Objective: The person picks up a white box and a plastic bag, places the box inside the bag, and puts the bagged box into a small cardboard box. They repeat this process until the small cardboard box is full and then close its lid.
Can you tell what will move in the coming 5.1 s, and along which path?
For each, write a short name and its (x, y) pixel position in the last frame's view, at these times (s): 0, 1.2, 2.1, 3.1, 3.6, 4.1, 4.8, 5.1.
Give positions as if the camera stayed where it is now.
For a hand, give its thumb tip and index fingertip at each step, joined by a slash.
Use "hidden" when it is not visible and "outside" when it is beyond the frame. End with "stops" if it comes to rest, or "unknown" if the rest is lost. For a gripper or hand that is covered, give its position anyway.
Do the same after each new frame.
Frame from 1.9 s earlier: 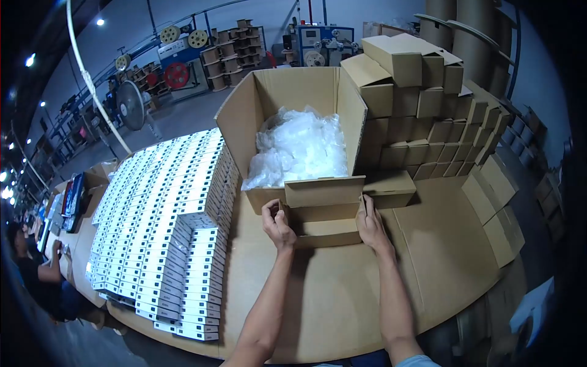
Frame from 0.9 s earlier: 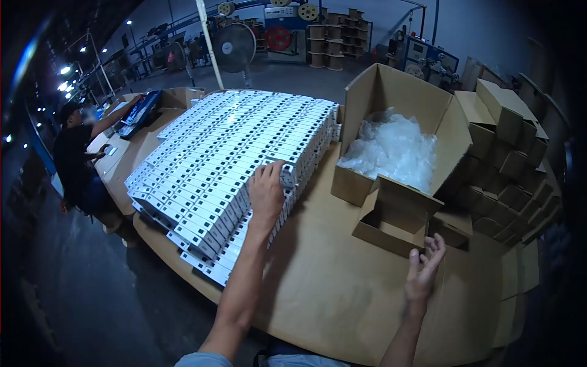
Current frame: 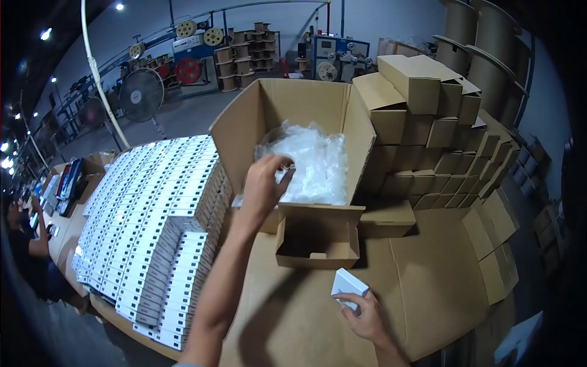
small white box: (349, 286) (326, 297) (325, 313) (329, 311) (329, 315) (332, 318) (339, 295) (315, 313)
clear plastic bag: hidden (303, 317) (308, 339) (300, 330) (309, 334) (304, 338) (307, 334) (302, 338)
left hand: (292, 171)/(288, 165) (281, 317)/(286, 307) (292, 320)/(295, 326) (269, 317)/(270, 315) (304, 326)/(304, 321) (295, 323)/(282, 308) (312, 343)/(296, 316) (309, 342)/(292, 314)
right hand: (343, 308)/(337, 297) (308, 321)/(315, 315) (322, 325)/(320, 329) (315, 327)/(319, 324) (315, 331)/(322, 327) (319, 333)/(325, 330) (345, 309)/(365, 289) (324, 313)/(335, 300)

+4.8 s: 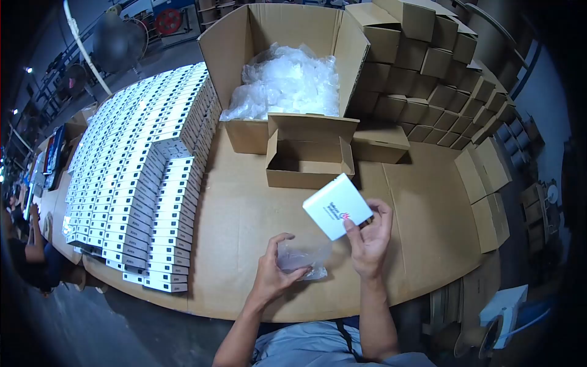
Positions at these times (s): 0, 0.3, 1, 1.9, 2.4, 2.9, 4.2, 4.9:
small white box: (338, 207) (312, 230) (295, 235) (293, 249) (295, 249) (294, 251) (350, 151) (342, 156)
clear plastic bag: (304, 258) (299, 263) (295, 260) (293, 250) (295, 248) (292, 249) (350, 147) (342, 154)
left hand: (310, 269)/(292, 237) (307, 267)/(287, 235) (280, 248)/(285, 242) (271, 244)/(277, 223) (273, 240)/(285, 242) (269, 237)/(284, 232) (296, 181)/(307, 164) (294, 188)/(300, 169)
right hand: (346, 222)/(366, 198) (324, 226)/(334, 211) (315, 247)/(320, 229) (303, 256)/(308, 236) (320, 243)/(321, 241) (304, 256)/(303, 240) (353, 163)/(360, 154) (346, 162)/(349, 161)

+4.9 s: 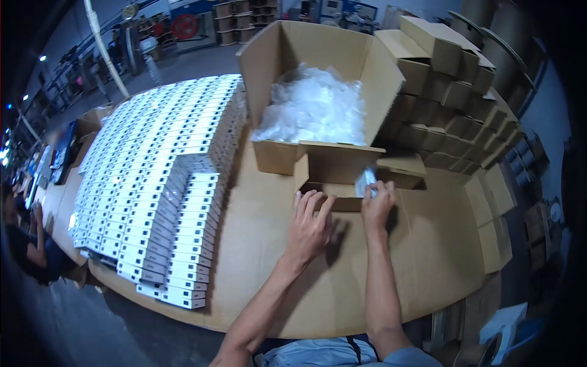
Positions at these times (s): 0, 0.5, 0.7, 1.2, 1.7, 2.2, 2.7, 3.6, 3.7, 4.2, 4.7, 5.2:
small white box: (194, 162) (187, 160) (193, 161) (318, 228) (380, 216) (354, 72) (378, 143) (351, 256) (353, 258) (354, 257) (370, 253) (362, 256)
clear plastic bag: hidden hidden hidden hidden (309, 91) (322, 84) (334, 143) (333, 268) (327, 262) (328, 268) (331, 281) (323, 284)
left hand: (324, 214)/(332, 196) (193, 173)/(191, 147) (196, 173)/(197, 162) (310, 256)/(312, 238) (308, 97)/(307, 90) (310, 72)/(308, 69) (298, 149)/(291, 146) (328, 244)/(323, 241) (311, 234)/(306, 230) (329, 274)/(327, 269) (318, 284)/(318, 275) (312, 278)/(302, 275)
right hand: (369, 188)/(372, 188) (356, 210)/(367, 184) (324, 237)/(329, 207) (320, 237)/(314, 231) (376, 239)/(370, 228) (334, 76)/(335, 74) (361, 158)/(362, 166) (343, 273)/(336, 264) (338, 274)/(334, 271) (339, 274)/(341, 269) (355, 277)/(360, 266) (350, 275)/(353, 268)

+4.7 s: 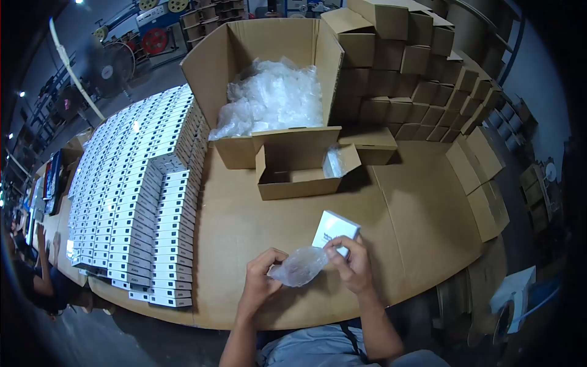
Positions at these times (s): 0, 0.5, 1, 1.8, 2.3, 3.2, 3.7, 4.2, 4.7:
small white box: (335, 233) (330, 238) (335, 214) (291, 239) (287, 243) (292, 258) (291, 255) (293, 257) (329, 159)
clear plastic bag: (300, 266) (294, 270) (290, 261) (293, 269) (286, 261) (289, 257) (289, 253) (292, 258) (328, 155)
left hand: (289, 271)/(286, 262) (283, 265)/(271, 263) (290, 270)/(286, 264) (296, 269)/(290, 254) (262, 246)/(274, 243) (279, 254)/(285, 245) (267, 244)/(281, 247) (287, 262)/(288, 248) (198, 183)/(188, 170)
right hand: (321, 259)/(329, 247) (320, 258)/(323, 251) (332, 233)/(326, 228) (303, 258)/(293, 235) (308, 253)/(312, 234) (303, 260)/(301, 251) (298, 263)/(293, 252) (306, 261)/(303, 245) (337, 179)/(343, 170)

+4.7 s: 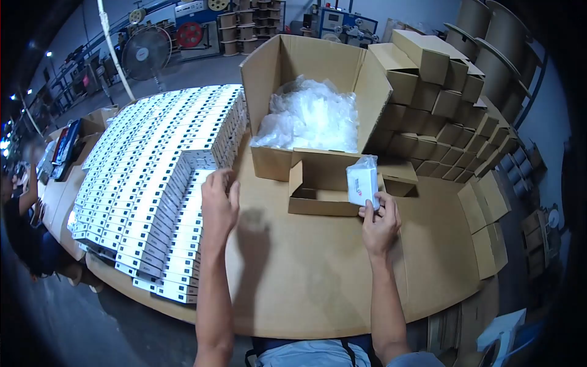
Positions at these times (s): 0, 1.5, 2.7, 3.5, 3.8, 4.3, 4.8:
small white box: (199, 160) (345, 228) (336, 133) (342, 243) (343, 248) (340, 260) (340, 266)
clear plastic bag: hidden hidden (312, 145) (314, 253) (317, 272) (323, 270) (317, 279)
left hand: (236, 185)/(228, 171) (329, 205)/(326, 190) (299, 135)/(299, 142) (306, 241)/(302, 247) (301, 258)/(300, 273) (313, 265)/(316, 248) (310, 255)/(307, 254)
right hand: (367, 203)/(374, 196) (348, 234)/(342, 231) (330, 136)/(333, 137) (334, 265)/(330, 252) (339, 258)/(336, 260) (325, 277)/(332, 274) (329, 281)/(333, 278)

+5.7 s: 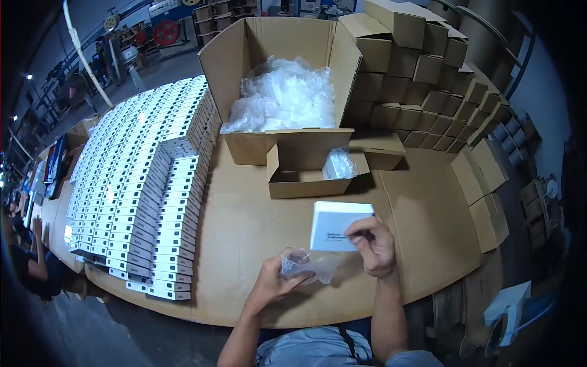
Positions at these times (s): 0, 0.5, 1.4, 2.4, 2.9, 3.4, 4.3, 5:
small white box: (340, 227) (310, 234) (297, 244) (299, 250) (300, 250) (297, 253) (326, 163) (328, 162)
clear plastic bag: (310, 265) (304, 269) (296, 273) (299, 249) (298, 248) (297, 254) (326, 161) (328, 160)
small white box: hidden hidden hidden hidden hidden hidden (173, 143) (191, 180)
left hand: (311, 274)/(305, 256) (294, 260)/(299, 248) (269, 242)/(288, 233) (283, 247)/(289, 242) (274, 238)/(288, 240) (292, 253)/(294, 241) (170, 151)/(169, 132) (199, 201)/(192, 192)
right hand: (353, 237)/(348, 233) (311, 253)/(314, 229) (317, 261)/(322, 254) (309, 254)/(309, 244) (308, 260)/(306, 247) (313, 254)/(312, 240) (335, 174)/(339, 167) (308, 211)/(325, 179)

